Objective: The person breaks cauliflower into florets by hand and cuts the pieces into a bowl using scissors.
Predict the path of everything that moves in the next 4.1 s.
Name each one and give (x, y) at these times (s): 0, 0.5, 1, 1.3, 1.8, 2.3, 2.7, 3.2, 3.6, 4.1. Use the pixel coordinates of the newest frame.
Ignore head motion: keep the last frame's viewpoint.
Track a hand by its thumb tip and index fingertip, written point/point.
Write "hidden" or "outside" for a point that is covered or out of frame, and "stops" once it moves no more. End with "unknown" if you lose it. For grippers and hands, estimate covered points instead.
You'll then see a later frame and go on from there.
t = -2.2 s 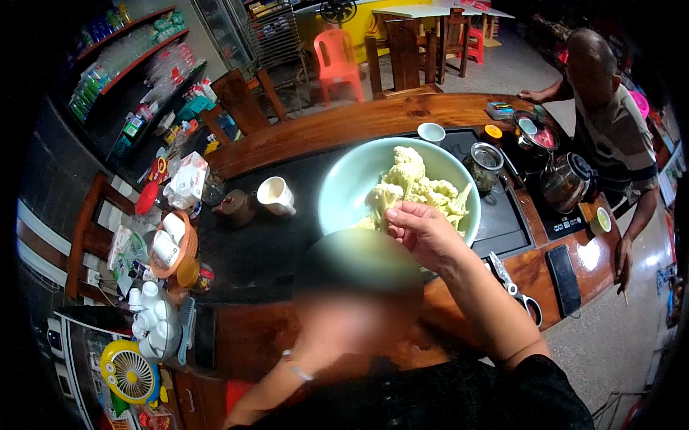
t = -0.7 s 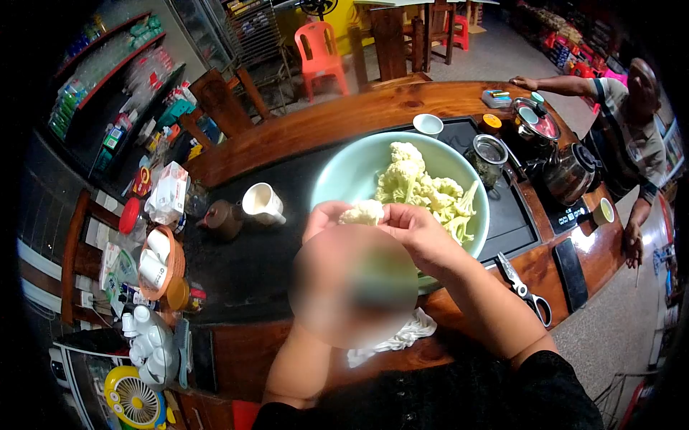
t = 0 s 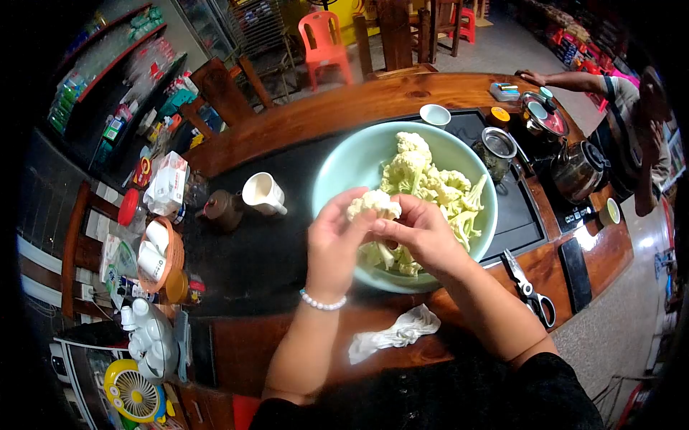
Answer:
black and white kitchen scissors: (526, 288) (526, 288) (526, 288) (526, 288) (526, 288) (526, 288) (526, 288) (528, 288) (545, 283) (466, 304)
cauliflower floret with long stem: (375, 209) (383, 206) (374, 212) (374, 215) (314, 197) (359, 205) (366, 205) (358, 206) (362, 211) (366, 215)
left hand: (372, 214)/(367, 192) (357, 210)/(353, 189) (372, 215)/(364, 191) (367, 214)/(363, 198) (298, 194)/(298, 179) (343, 210)/(343, 188) (369, 215)/(362, 187) (351, 205)/(341, 188) (345, 209)/(334, 192) (354, 218)/(338, 199)
right hand: (377, 224)/(372, 218) (384, 212)/(378, 203) (376, 224)/(371, 213) (376, 227)/(373, 220) (388, 230)/(394, 220) (378, 230)/(374, 225) (398, 232)/(404, 214) (535, 332)/(550, 318) (541, 317)/(543, 310) (477, 350)/(478, 329)

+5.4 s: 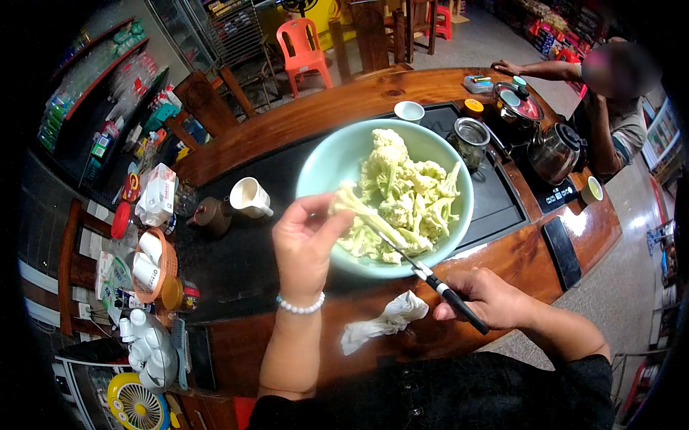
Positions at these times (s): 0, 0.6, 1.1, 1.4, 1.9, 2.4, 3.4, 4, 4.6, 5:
black and white kitchen scissors: (424, 274) (415, 270) (419, 265) (419, 262) (417, 259) (421, 257) (486, 251) (488, 256) (467, 265) (437, 278)
cauliflower floret with long stem: (358, 209) (354, 206) (360, 206) (365, 208) (357, 207) (341, 204) hidden hidden hidden hidden
slender pale cauliflower floret: hidden hidden hidden hidden hidden hidden hidden hidden (350, 196) (355, 218)
left hand: (349, 215)/(339, 199) (347, 213)/(331, 197) (354, 216)/(338, 199) (361, 216)/(347, 202) (362, 216)/(349, 201) (340, 218)/(336, 190) (325, 250)/(323, 233) (389, 150)/(378, 131) (329, 189)/(328, 172) (330, 212)/(337, 191)
right hand: (435, 316)/(441, 300) (426, 314)/(429, 301) (428, 304)/(436, 297) (427, 298)/(429, 297) (424, 295)/(422, 295) (427, 291)/(428, 291) (475, 289)/(478, 291) (472, 294)/(478, 297) (459, 313)/(475, 290) (443, 325)/(459, 301)

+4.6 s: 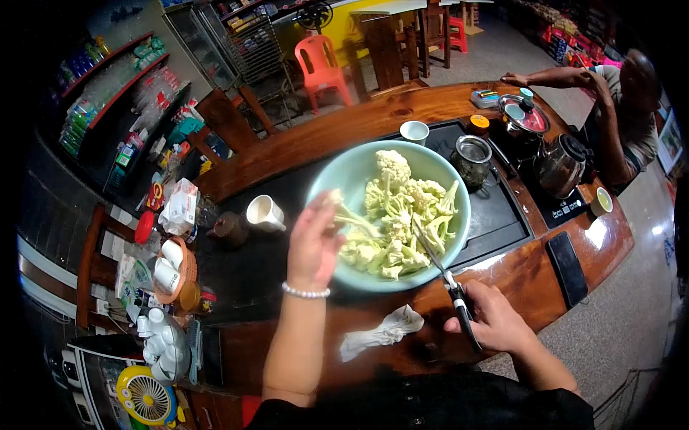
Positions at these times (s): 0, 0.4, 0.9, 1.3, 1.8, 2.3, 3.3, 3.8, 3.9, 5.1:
black and white kitchen scissors: (450, 282) (424, 293) (408, 299) (399, 301) (396, 302) (392, 298) (389, 300) (401, 283) stops
slender pale cauliflower floret: (347, 215) (348, 236) (351, 250) (349, 247) (348, 246) (349, 244) (349, 242) (351, 236) stops
left hand: (327, 209)/(328, 194) (325, 230)/(333, 211) (335, 237)/(339, 228) (330, 229)/(336, 229) (328, 232)/(333, 225) (334, 234)/(336, 222) (328, 228)/(332, 222) (344, 234)/(341, 220) (343, 235)/(341, 220) (351, 247)/(355, 237)
right hand: (444, 327)/(465, 306) (425, 337)/(449, 315) (413, 339)/(441, 322) (401, 340)/(419, 329) (398, 340)/(403, 326) (392, 334)/(401, 326) (387, 330)/(394, 331) (400, 316)/(407, 321) (401, 314)/(408, 321) (403, 311)/(418, 318)

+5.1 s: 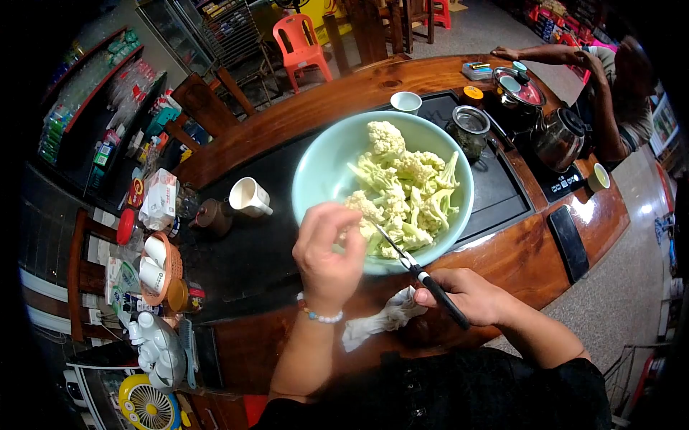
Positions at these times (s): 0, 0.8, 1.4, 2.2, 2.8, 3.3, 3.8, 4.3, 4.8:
black and white kitchen scissors: (410, 263) (418, 260) (408, 268) (426, 230) (429, 252) (425, 275) (420, 275) stops
slender pale cauliflower floret: (356, 215) (343, 213) (354, 215) (331, 217) (318, 212) (328, 225) (333, 231) stops
left hand: (351, 228)/(356, 216) (323, 210)/(324, 192) (341, 216)/(336, 203) (331, 221)/(327, 196) (292, 216)/(287, 195) (308, 226)/(306, 204) (313, 227)/(313, 208) (317, 230)/(317, 209) (313, 228)/(310, 210)
right hand: (414, 296)/(426, 301) (420, 298)/(429, 288) (414, 306)/(439, 301) (440, 262)/(432, 287) (435, 299)/(450, 275) (445, 316)/(442, 295) (443, 317)/(441, 302) (443, 317)/(440, 307) (439, 318)/(438, 309)

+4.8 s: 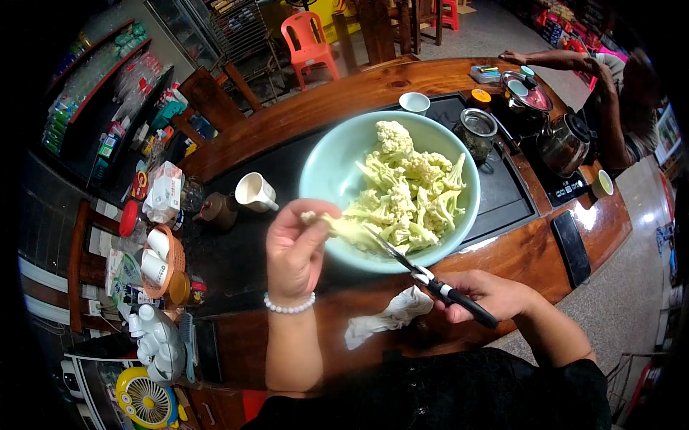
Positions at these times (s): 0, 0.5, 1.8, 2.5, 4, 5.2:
black and white kitchen scissors: (423, 276) (419, 275) (414, 265) (451, 259) (460, 258) (470, 257)
slender pale cauliflower floret: (339, 227) (345, 226) (356, 227) hidden hidden hidden
left hand: (322, 225)/(319, 206) (331, 227)/(328, 212) (348, 227)/(348, 219) (350, 187)/(359, 164) (334, 196)/(347, 179) (316, 191)/(330, 181)
right hand: (444, 317)/(442, 309) (434, 318)/(427, 305) (425, 302)/(427, 296) (457, 291)/(450, 296) (464, 298)/(458, 300) (472, 293)/(468, 300)

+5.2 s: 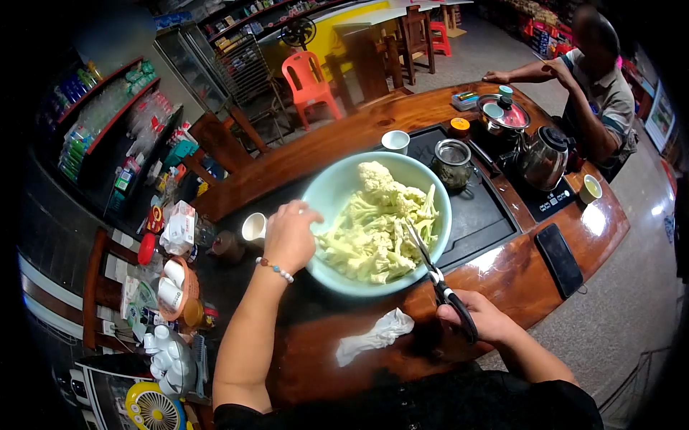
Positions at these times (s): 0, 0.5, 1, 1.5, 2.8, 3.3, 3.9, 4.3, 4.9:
black and white kitchen scissors: (437, 277) (442, 276) (439, 278) (421, 287) (397, 292) (394, 295) (390, 290) stops
broad branching cauliflower floret: hidden hidden (345, 206) (340, 230) (330, 238) (334, 240) (326, 237) (339, 238) (318, 235)
left hand: (306, 228)/(318, 219) (358, 213)/(366, 195) (337, 221)/(332, 188) (324, 237)/(323, 209) (319, 247)/(310, 221) (322, 247)/(314, 224) (309, 245)/(302, 220) (325, 248)/(316, 223) (300, 237)/(295, 219)
right hand: (438, 309)/(440, 317) (442, 309)/(444, 318) (439, 313)/(444, 314) (422, 326)/(444, 313) (399, 329)/(426, 320) (395, 330)/(424, 321) (391, 331)/(415, 310) (388, 325)/(406, 315) (389, 324)/(413, 314)

